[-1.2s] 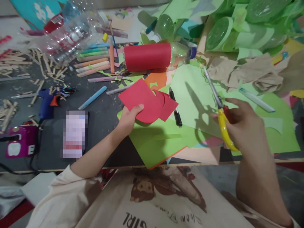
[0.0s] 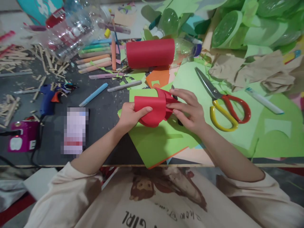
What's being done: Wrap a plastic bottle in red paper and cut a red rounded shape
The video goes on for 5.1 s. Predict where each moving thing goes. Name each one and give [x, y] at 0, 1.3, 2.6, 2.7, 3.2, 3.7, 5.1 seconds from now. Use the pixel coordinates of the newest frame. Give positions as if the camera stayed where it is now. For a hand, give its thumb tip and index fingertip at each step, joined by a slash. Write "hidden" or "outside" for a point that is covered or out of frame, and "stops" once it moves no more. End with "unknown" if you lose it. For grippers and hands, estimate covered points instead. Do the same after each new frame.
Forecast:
scissors with yellow and red handles: [218, 98] [218, 98] [225, 109] [225, 113] [209, 117] [205, 117] [202, 116]
red rounded paper shape: [151, 110] [156, 101] [155, 101] [156, 102] [161, 104] [160, 104] [160, 106]
red paper offcut: [170, 104] hidden [177, 105] stops
left hand: [155, 107]/[148, 110] [156, 111]/[156, 102] [151, 111]/[154, 96] [152, 111]/[154, 96] [155, 116]/[158, 101] stops
right hand: [174, 110]/[164, 110] [168, 115]/[165, 100] [218, 115]/[220, 107] [214, 124]/[216, 112] [206, 128]/[202, 119] [198, 128]/[199, 118] [197, 124]/[197, 117]

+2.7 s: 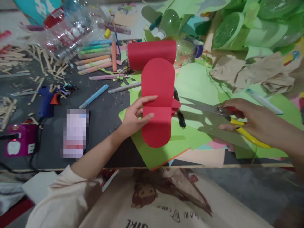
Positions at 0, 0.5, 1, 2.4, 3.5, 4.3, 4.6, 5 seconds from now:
scissors with yellow and red handles: [227, 115] [212, 119] [207, 118] [205, 118] [198, 119] [195, 120] [203, 117] [225, 101]
red rounded paper shape: [158, 103] [163, 105] [162, 106] [162, 108] [163, 107] [163, 110] [157, 103] [151, 98]
left hand: [154, 113]/[156, 98] [157, 118]/[160, 103] [158, 118]/[160, 102] [159, 118]/[161, 102] [160, 120]/[163, 103] [160, 120]/[163, 103] [155, 113]/[156, 95] [150, 104]/[149, 94]
right hand: [216, 125]/[217, 113] [209, 130]/[204, 120] [200, 129]/[201, 119] [200, 126]/[198, 118] [193, 125]/[192, 119] [188, 129]/[190, 121] [198, 124]/[199, 118] [217, 107]/[224, 99]

